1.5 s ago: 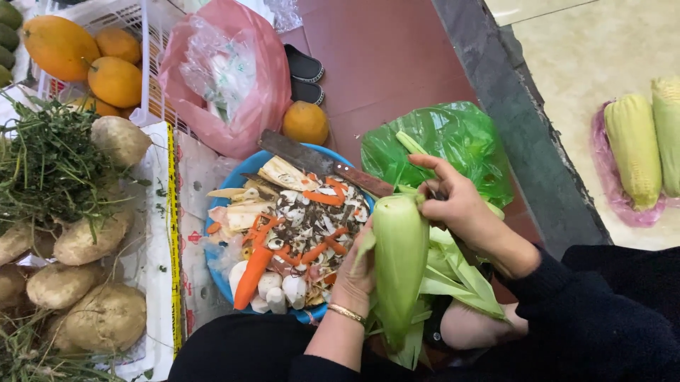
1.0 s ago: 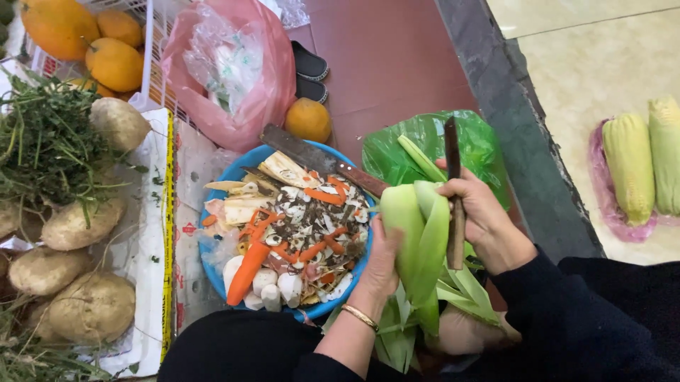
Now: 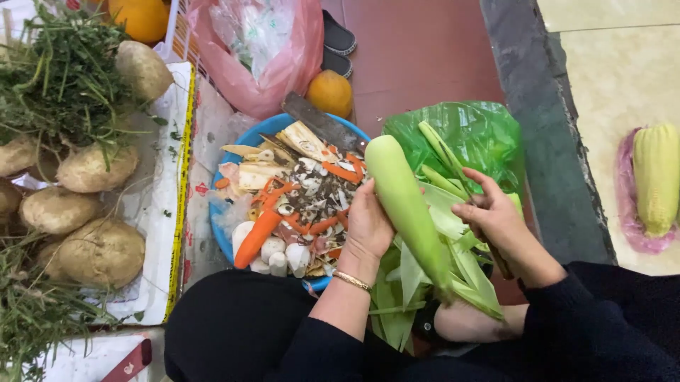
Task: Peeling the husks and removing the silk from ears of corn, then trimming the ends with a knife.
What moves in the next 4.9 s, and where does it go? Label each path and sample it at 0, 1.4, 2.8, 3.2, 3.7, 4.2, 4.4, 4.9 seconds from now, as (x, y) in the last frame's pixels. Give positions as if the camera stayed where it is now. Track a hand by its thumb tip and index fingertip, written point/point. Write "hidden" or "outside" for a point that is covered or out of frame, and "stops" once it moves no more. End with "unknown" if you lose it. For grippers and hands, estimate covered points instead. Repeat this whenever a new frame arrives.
ear of corn: (407, 210) (450, 209) (458, 234) (450, 230) (456, 229) (466, 233) (468, 233) (445, 211)
narrow knife with wooden handle: (476, 218) (483, 234) (495, 249) (453, 214) (469, 206) (500, 220) (518, 225) (514, 222)
left hand: (373, 178)/(396, 171) (451, 246)/(440, 184) (461, 268)/(451, 206) (450, 249)/(435, 198) (460, 250)/(445, 199) (463, 260)/(464, 202) (459, 261)/(468, 202) (465, 253)/(435, 181)
right hand: (460, 210)/(466, 171) (484, 257)/(472, 183) (502, 274)/(475, 200) (470, 237)/(458, 198) (483, 223)/(471, 204) (509, 221)/(501, 213) (529, 208)/(499, 209) (543, 184)/(483, 196)

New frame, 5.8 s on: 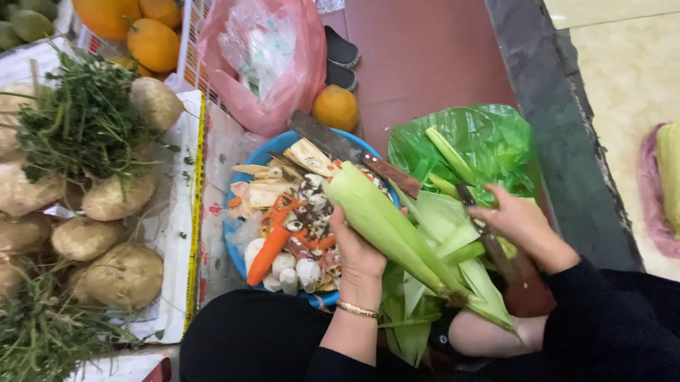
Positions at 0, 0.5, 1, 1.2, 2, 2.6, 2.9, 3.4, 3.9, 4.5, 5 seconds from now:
ear of corn: (388, 228) (400, 242) (401, 240) (401, 232) (436, 218) (414, 232) (414, 233) (405, 237) (404, 228) (394, 234) (406, 214)
narrow knife with wooden handle: (487, 233) (490, 240) (494, 247) stops
left hand: (331, 204)/(360, 189) (353, 191)/(391, 191) (353, 195)/(393, 194) (354, 194)/(379, 189) (396, 207)/(354, 183) (386, 202)/(377, 183) (397, 205)/(382, 185) (378, 200)/(387, 195) (363, 198)/(387, 193) (355, 201)/(390, 197) (425, 230)/(400, 186)
right hand: (462, 215)/(480, 189) (435, 229)/(414, 200) (459, 217)/(467, 173) (413, 237)/(430, 188) (442, 231)/(437, 204) (430, 236)/(431, 213) (427, 220)/(430, 210) (443, 226)/(445, 196) (431, 248)/(418, 213) (423, 258)/(415, 227) (442, 230)/(442, 181)

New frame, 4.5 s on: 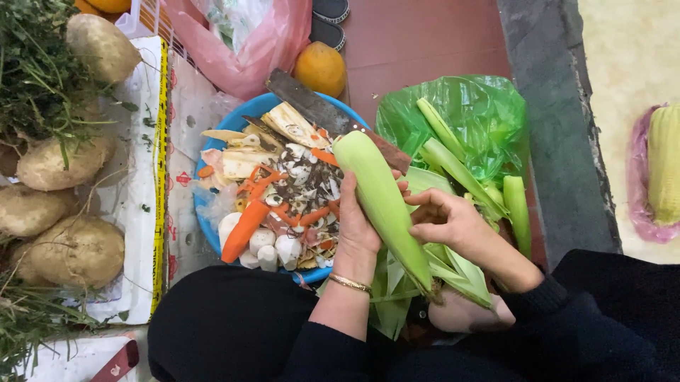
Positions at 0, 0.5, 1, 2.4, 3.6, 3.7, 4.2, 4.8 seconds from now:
ear of corn: (384, 207) (400, 186) (382, 192) (456, 200) (422, 207) (419, 205) (436, 210) (417, 209)
narrow knife with wooden handle: (483, 222) (483, 222) (483, 222) (484, 230) (432, 195) (430, 189) (463, 216) (430, 182)
curled green corn husk: (517, 214) (517, 214) (514, 196) (566, 204) stops
left hand: (343, 170)/(381, 167) (420, 205)/(394, 156) (363, 172)/(359, 155) (470, 242)/(446, 172) (429, 228)/(415, 183) (425, 220)/(410, 174) (450, 235)/(439, 188) (424, 225)/(414, 178)
right hand: (414, 233)/(406, 200) (437, 205)/(440, 151) (513, 201)/(515, 193) (507, 261)/(484, 182) (445, 218)/(437, 184) (444, 206)/(433, 183) (471, 235)/(451, 181) (436, 200)/(429, 181)

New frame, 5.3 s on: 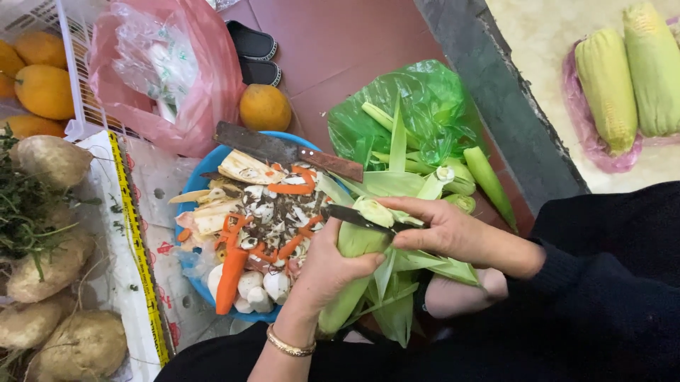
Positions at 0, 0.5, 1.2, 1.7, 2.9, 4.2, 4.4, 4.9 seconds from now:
ear of corn: (356, 253) (368, 231) (368, 233) (363, 231) (346, 239) (350, 230) (336, 226) (345, 220)
narrow knife with wooden handle: (377, 225) (377, 210) (425, 234) (422, 229) (444, 199) stops
rolled pale green corn husk: hidden hidden hidden hidden hidden (400, 191) (423, 186) (438, 152)
left hand: (385, 263)/(366, 220) (385, 258)/(361, 209) (386, 268)/(369, 206) (379, 264)/(364, 202) (273, 205)/(330, 187) (325, 199)/(344, 183) (306, 200)/(333, 173) (312, 189)/(312, 168)
right hand: (394, 245)/(375, 205) (393, 220)/(383, 212) (424, 224)/(393, 213) (419, 202)/(401, 214) (346, 227)/(340, 192) (426, 173)/(414, 150) (447, 164)/(436, 145) (365, 209)/(361, 185)

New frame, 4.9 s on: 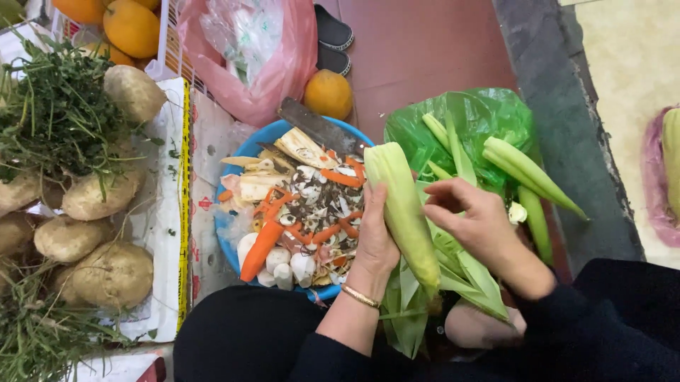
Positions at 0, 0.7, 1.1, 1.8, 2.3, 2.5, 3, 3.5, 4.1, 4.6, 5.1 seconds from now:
ear of corn: (404, 218) (397, 212) (394, 211) (401, 221) (408, 237) (406, 245) (390, 221) (392, 220) (395, 227) (411, 234) (430, 247)
left hand: (383, 180)/(382, 162) (402, 181)/(369, 163) (402, 185)/(361, 167) (392, 188)/(379, 173) (403, 197)/(409, 185) (399, 207)/(420, 201) (361, 175)/(389, 175) (366, 176)/(388, 173) (365, 173)/(386, 173) (414, 204)/(413, 180) (426, 208)/(450, 206)
right hand: (427, 212)/(428, 189) (421, 211)/(421, 206) (414, 203)/(422, 211) (414, 204)/(423, 199) (463, 153)/(471, 156) (534, 107)/(539, 111) (417, 223)/(416, 210) (421, 222)/(417, 216) (420, 208)/(422, 213) (498, 134)/(491, 138) (476, 128)/(480, 126)

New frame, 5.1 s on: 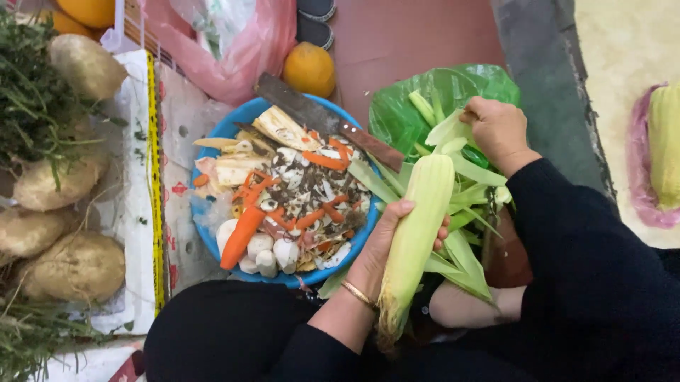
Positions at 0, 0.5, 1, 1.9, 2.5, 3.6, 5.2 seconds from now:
ear of corn: (416, 239) (410, 250) (412, 245) (369, 204) (370, 211) (366, 229) (388, 233)
left hand: (412, 199)/(437, 196) (410, 233)/(429, 197) (414, 214)/(425, 189) (375, 180)/(333, 155) (365, 189)/(341, 163) (331, 188)/(381, 171) (379, 232)/(413, 219)
right hand: (463, 113)/(468, 111) (457, 135)/(462, 87) (435, 161)/(425, 153) (405, 238)/(403, 229) (408, 224)/(409, 224) (471, 210)/(452, 133) (448, 46)/(442, 33)

